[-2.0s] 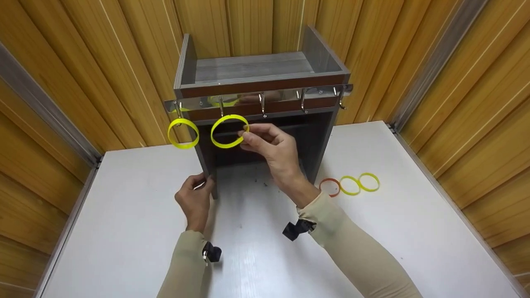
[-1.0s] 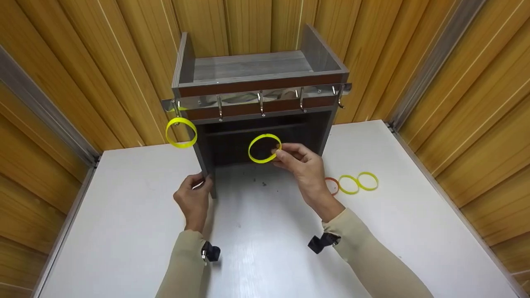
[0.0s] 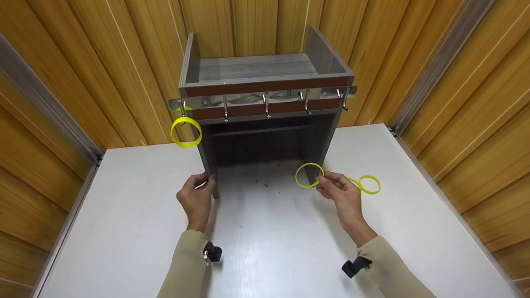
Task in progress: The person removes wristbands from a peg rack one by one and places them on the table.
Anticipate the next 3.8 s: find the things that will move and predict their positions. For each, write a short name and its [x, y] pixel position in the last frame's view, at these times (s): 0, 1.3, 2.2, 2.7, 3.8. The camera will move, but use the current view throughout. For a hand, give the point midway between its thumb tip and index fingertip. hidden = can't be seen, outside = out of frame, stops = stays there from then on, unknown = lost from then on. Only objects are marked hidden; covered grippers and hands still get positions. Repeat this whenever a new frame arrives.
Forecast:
yellow wristband: [310, 175] [335, 206] [339, 208] [339, 208] hidden
right hand: [326, 180] [353, 206] [357, 206] [349, 195] [298, 169]

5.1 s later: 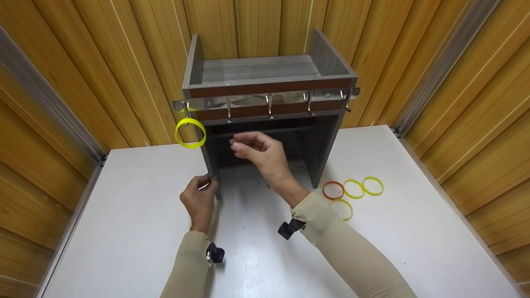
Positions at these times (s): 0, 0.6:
right hand: [240, 145] [219, 138]

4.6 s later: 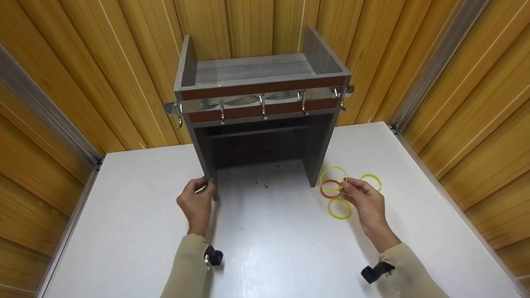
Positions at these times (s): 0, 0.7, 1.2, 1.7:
yellow wristband: [335, 180] [356, 191] [361, 201] [361, 204]
right hand: [350, 185] [372, 197] [376, 205] [376, 209]

